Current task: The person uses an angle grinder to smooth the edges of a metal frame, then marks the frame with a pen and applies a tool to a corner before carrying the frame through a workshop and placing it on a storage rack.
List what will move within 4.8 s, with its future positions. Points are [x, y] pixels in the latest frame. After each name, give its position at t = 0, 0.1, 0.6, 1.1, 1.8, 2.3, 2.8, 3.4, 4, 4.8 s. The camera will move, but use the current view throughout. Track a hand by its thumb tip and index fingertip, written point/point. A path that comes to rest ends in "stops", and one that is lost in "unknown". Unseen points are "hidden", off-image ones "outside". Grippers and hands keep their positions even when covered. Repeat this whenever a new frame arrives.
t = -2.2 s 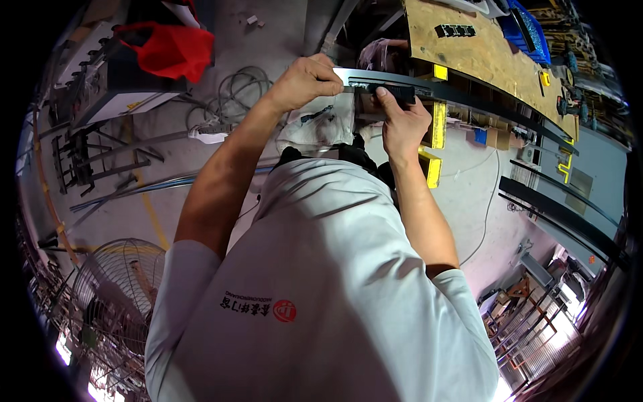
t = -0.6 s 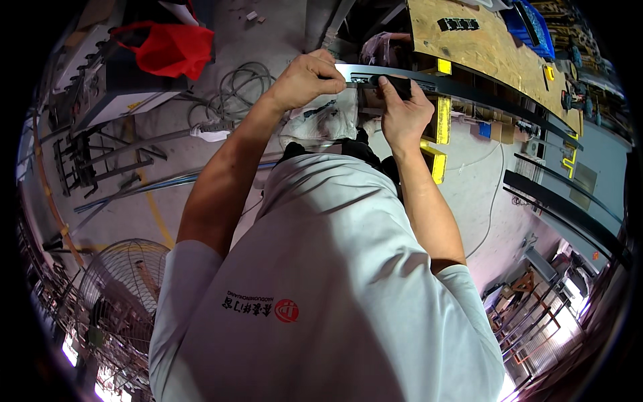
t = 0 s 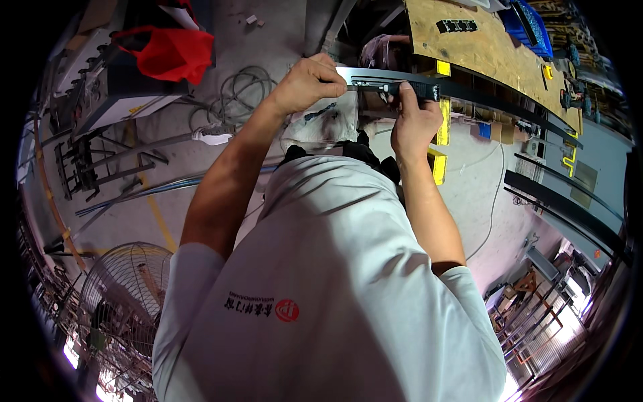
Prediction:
small black glue tube: [414, 90] [408, 91] [386, 88] [384, 82] [405, 87] [363, 101] [361, 117] stops
left hand: [342, 93]/[345, 87] [342, 93]/[345, 88] [342, 92]/[346, 85] [340, 93]/[344, 86] [341, 92]/[346, 82] [334, 74]/[341, 57] [333, 76]/[340, 62] stops
right hand: [400, 83]/[400, 82] [398, 85]/[398, 81] [371, 84]/[373, 81] [366, 81]/[368, 82] [385, 81]/[391, 85] [355, 111]/[365, 122] [357, 97]/[360, 116] [360, 97]/[362, 116] [361, 90]/[359, 107] [359, 93]/[359, 109]

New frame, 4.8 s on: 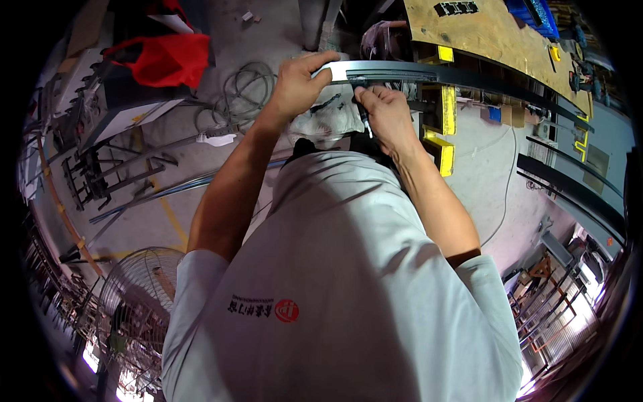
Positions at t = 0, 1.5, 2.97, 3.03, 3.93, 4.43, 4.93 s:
small black glue tube: [362, 109] [360, 104] [356, 94] [357, 95] [359, 104] stops
right hand: [357, 86]/[357, 103] [356, 89]/[363, 110] [351, 99]/[363, 103] [349, 98]/[361, 100] [354, 85]/[358, 108] stops

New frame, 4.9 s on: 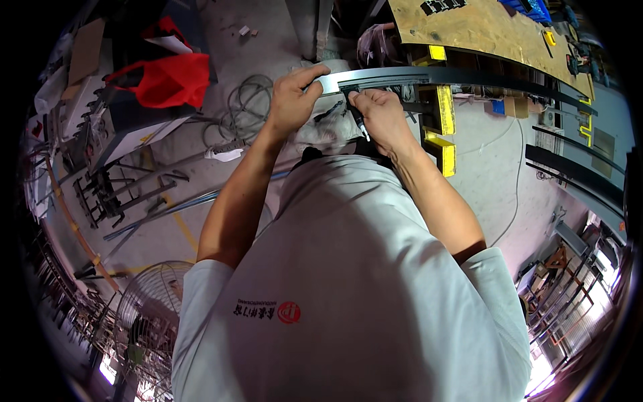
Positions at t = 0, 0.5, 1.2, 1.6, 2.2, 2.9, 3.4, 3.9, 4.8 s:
black grooved aluminium profile: [486, 79] [486, 78] [487, 78] [489, 79] [479, 79] [508, 70] [536, 86] [542, 86] [533, 84]
small black glue tube: [355, 111] [353, 110] [354, 113] [348, 102] [395, 113] [477, 186] [526, 218] [564, 192] [552, 34]
left hand: [316, 83]/[325, 70] [316, 83]/[325, 70] [316, 84]/[324, 71] [315, 83]/[324, 72] [313, 88]/[321, 73] [314, 44]/[301, 50] [502, 55]/[488, 49] [544, 77]/[541, 73] [537, 110]/[538, 111]
right hand: [351, 94]/[356, 115] [349, 94]/[351, 112] [352, 97]/[350, 112] [349, 106]/[358, 111] [389, 119]/[396, 129] [465, 183]/[460, 184] [521, 211]/[516, 214] [561, 193]/[558, 188] [559, 61]/[557, 59]

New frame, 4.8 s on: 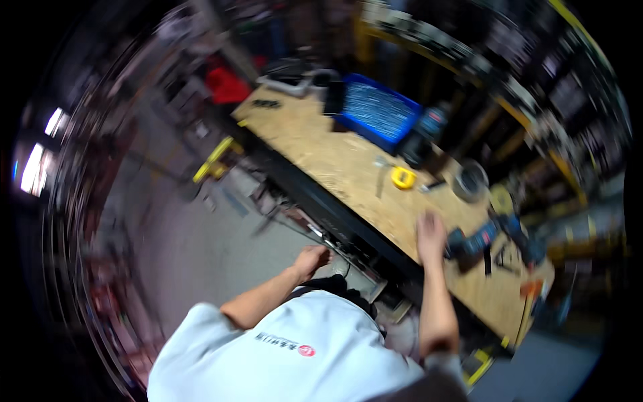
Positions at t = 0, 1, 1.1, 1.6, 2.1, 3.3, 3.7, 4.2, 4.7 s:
black grooved aluminium profile: [342, 219] [339, 202] [339, 200] [320, 212] [311, 216] [383, 290] [390, 283] [399, 276] [404, 275]
left hand: [326, 247]/[331, 252] [335, 222]/[347, 224] [336, 218]/[350, 215] [340, 211]/[350, 207] [352, 227]/[361, 222] [260, 213]/[277, 210] [279, 209]/[279, 202] [284, 198]/[290, 196] [288, 195]/[296, 192]
right hand: [419, 219]/[422, 219] [432, 304]/[445, 301] [437, 309]/[451, 307] [425, 347]/[445, 315] [413, 350]/[434, 322] [406, 329]/[416, 308] [411, 325]/[421, 301] [419, 317]/[430, 292] [420, 317]/[430, 293]

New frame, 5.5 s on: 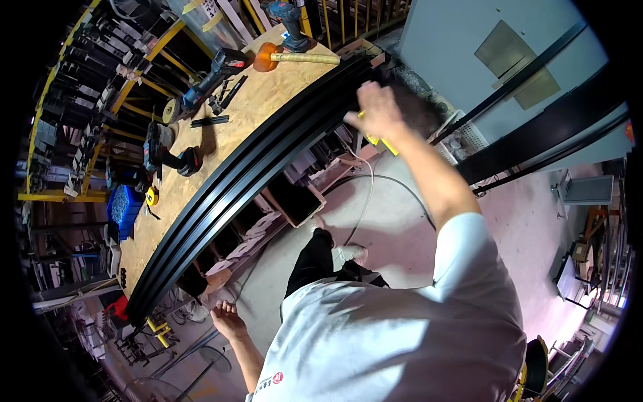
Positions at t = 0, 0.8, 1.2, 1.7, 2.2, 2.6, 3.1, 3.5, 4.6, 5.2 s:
wide flat black aluminium profile: [573, 113] [573, 113] [573, 113] hidden hidden hidden [222, 334] [222, 366] [207, 292] [208, 288]
left hand: [212, 306]/[219, 307] [282, 144]/[286, 143] [276, 144]/[270, 145] [381, 166]/[380, 162] [428, 166]/[425, 162] [504, 153]/[497, 125] [326, 321]/[301, 294] [225, 358]/[223, 351] [231, 287]/[233, 277] [237, 284]/[239, 274]
right hand: [347, 120]/[361, 88] [417, 83]/[434, 72] [550, 119]/[561, 130] [573, 113]/[576, 118] [574, 120]/[578, 120] [564, 148]/[568, 140] [339, 391]/[357, 328] [334, 295]/[335, 267] [269, 212]/[278, 188] [269, 214]/[275, 195]

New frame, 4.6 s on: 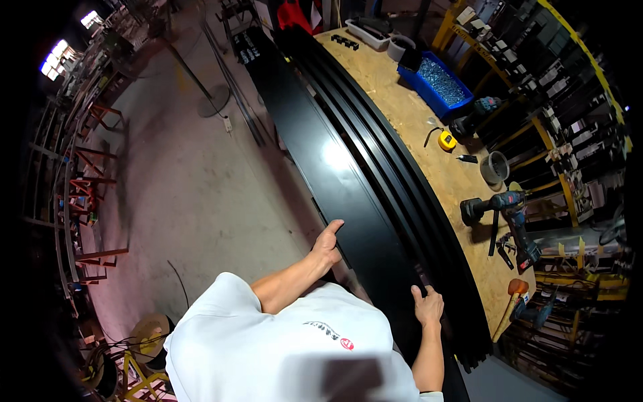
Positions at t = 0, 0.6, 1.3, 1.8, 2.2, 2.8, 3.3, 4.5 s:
black grooved aluminium profile: [400, 171] [400, 171] [408, 194] [401, 174] [401, 173] [350, 173] [338, 174] [402, 295]
left hand: [343, 221]/[352, 223] [342, 223]/[351, 226] [357, 187]/[359, 193] [367, 162]/[365, 172] [373, 150]/[377, 151] [336, 172]/[342, 173] [322, 183]/[327, 189] [310, 163]/[309, 175]
right hand: [414, 287]/[427, 290] [412, 285]/[423, 286] [434, 301]/[453, 288] [444, 309]/[462, 297] [447, 321]/[470, 304] [411, 339]/[435, 326] [398, 347]/[421, 334] [399, 322]/[402, 321]

